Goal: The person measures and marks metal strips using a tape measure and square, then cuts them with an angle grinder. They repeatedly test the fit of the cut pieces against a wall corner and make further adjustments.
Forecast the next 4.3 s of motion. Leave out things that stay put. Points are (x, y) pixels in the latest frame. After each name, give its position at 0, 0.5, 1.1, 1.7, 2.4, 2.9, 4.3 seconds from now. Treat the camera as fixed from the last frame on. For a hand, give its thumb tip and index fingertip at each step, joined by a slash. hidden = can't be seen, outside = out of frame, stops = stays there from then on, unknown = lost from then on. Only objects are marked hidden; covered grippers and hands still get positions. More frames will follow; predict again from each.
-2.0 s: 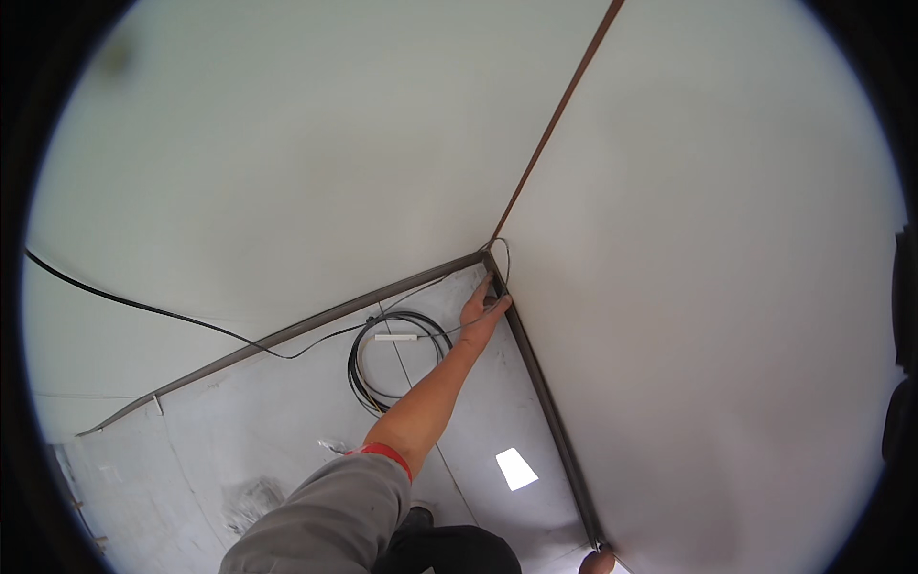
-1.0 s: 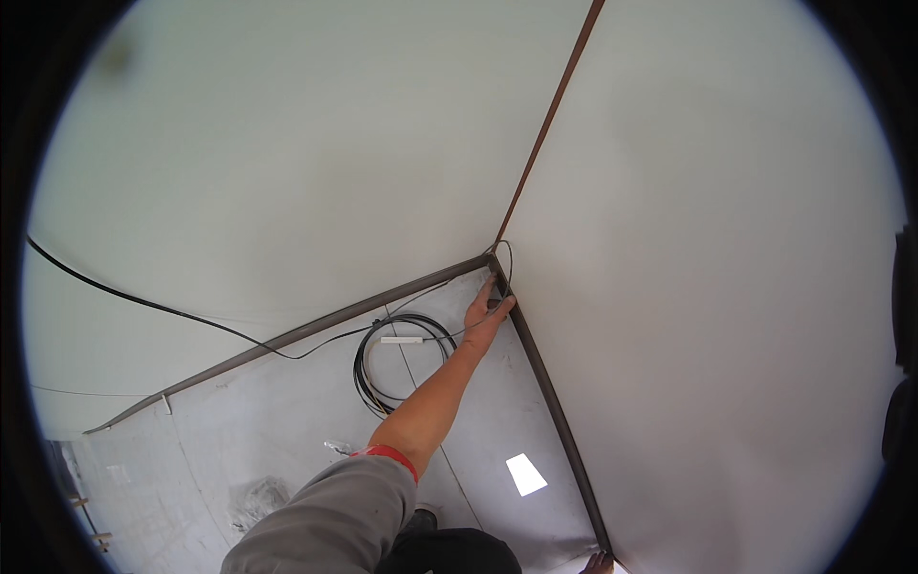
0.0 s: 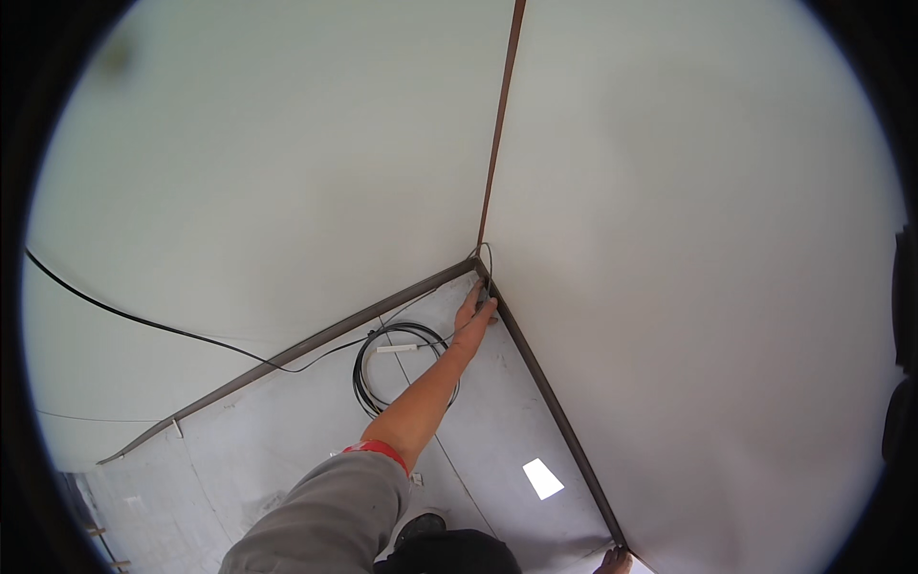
dark brown metal skirting strip: (552, 403) (550, 412) (555, 444) (568, 459) (565, 452) (555, 441) (564, 452)
left hand: (496, 300)/(482, 280) (480, 301)/(472, 276) (569, 481)/(560, 472) (576, 474)/(573, 465) (572, 466)/(559, 464) (566, 461)/(553, 458) (573, 470)/(562, 471)
right hand: (614, 550)/(618, 548) (616, 553)/(617, 542) (599, 547)/(605, 539) (607, 560)/(608, 554) outside outside outside

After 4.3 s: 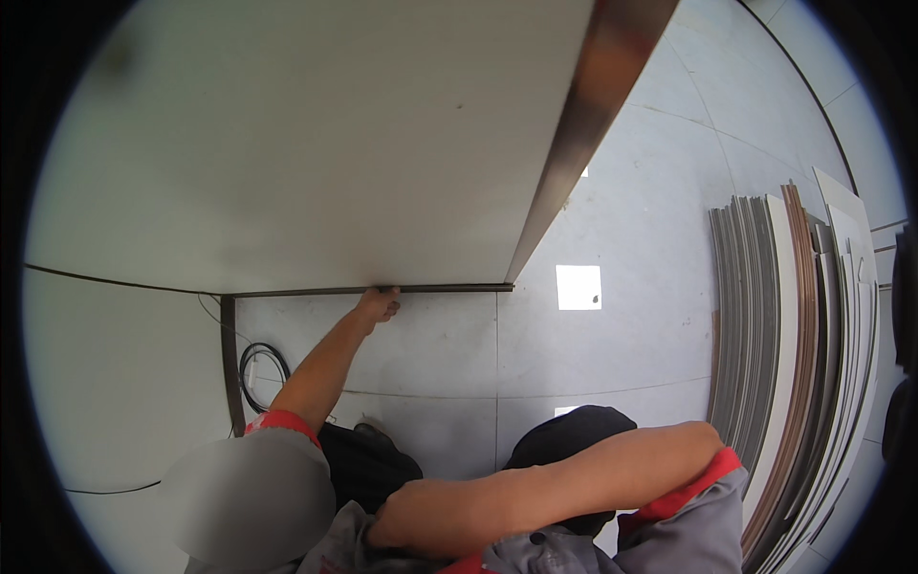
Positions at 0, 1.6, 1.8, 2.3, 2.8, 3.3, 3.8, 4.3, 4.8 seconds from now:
left hand: (401, 288)/(393, 299) (436, 292)/(430, 289) (475, 289)/(467, 291) stops
right hand: (406, 546)/(391, 541) (528, 282)/(525, 285) (526, 284)/(524, 287) stops

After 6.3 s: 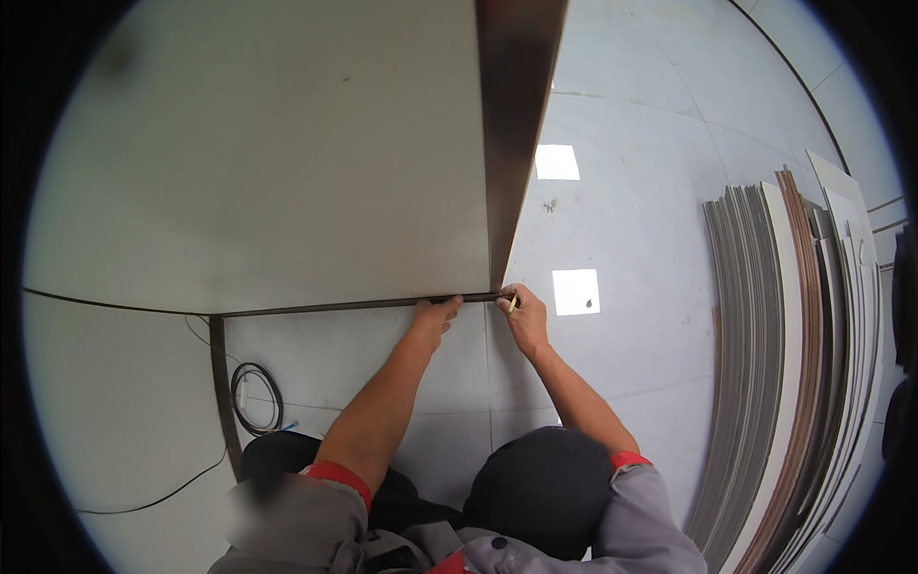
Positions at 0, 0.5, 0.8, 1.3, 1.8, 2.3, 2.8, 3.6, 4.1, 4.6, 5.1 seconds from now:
dark brown metal skirting strip: (367, 304) (381, 306) (417, 325) (473, 373) (500, 404) (425, 524) hidden hidden hidden hidden outside
yellow pencil: (514, 303) (554, 314) (611, 357) (579, 413) (546, 461) (569, 476) hidden hidden hidden hidden hidden
left hand: (461, 297)/(452, 302) (444, 327)/(425, 321) (473, 339)/(474, 327) (517, 385)/(514, 377) (543, 417)/(549, 404) (456, 553)/(458, 517) unknown
right hand: (503, 299)/(506, 297) (535, 308)/(541, 307) (594, 348)/(596, 344) (548, 467)/(549, 455) (540, 469)/(539, 451) (564, 480)/(573, 469) outside unknown

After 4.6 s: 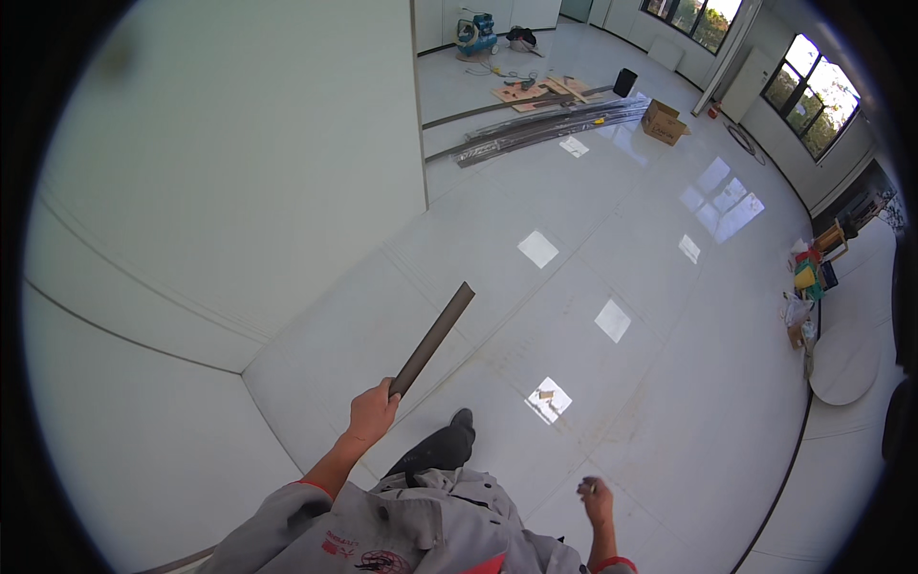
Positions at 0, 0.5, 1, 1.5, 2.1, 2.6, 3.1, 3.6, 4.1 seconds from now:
dark brown metal skirting strip: (394, 392) (489, 235) (516, 183) (535, 117) (495, 69) (473, 48) (454, 32) (491, 13) (527, 7)
yellow pencil: hidden hidden hidden hidden hidden hidden outside outside (570, 4)
left hand: (398, 399)/(392, 385) (493, 238)/(483, 235) (522, 186)/(514, 189) (540, 116)/(531, 119) (498, 69)/(494, 71) (476, 47)/(471, 50) (456, 32)/(455, 34) (491, 12)/(490, 15) (527, 6)/(527, 8)
right hand: (583, 488)/(584, 482) (636, 390)/(634, 390) (670, 197)/(668, 198) (660, 164)/(659, 165) (604, 98)/(603, 101) (558, 51)/(558, 54) outside outside (569, 4)/(569, 5)

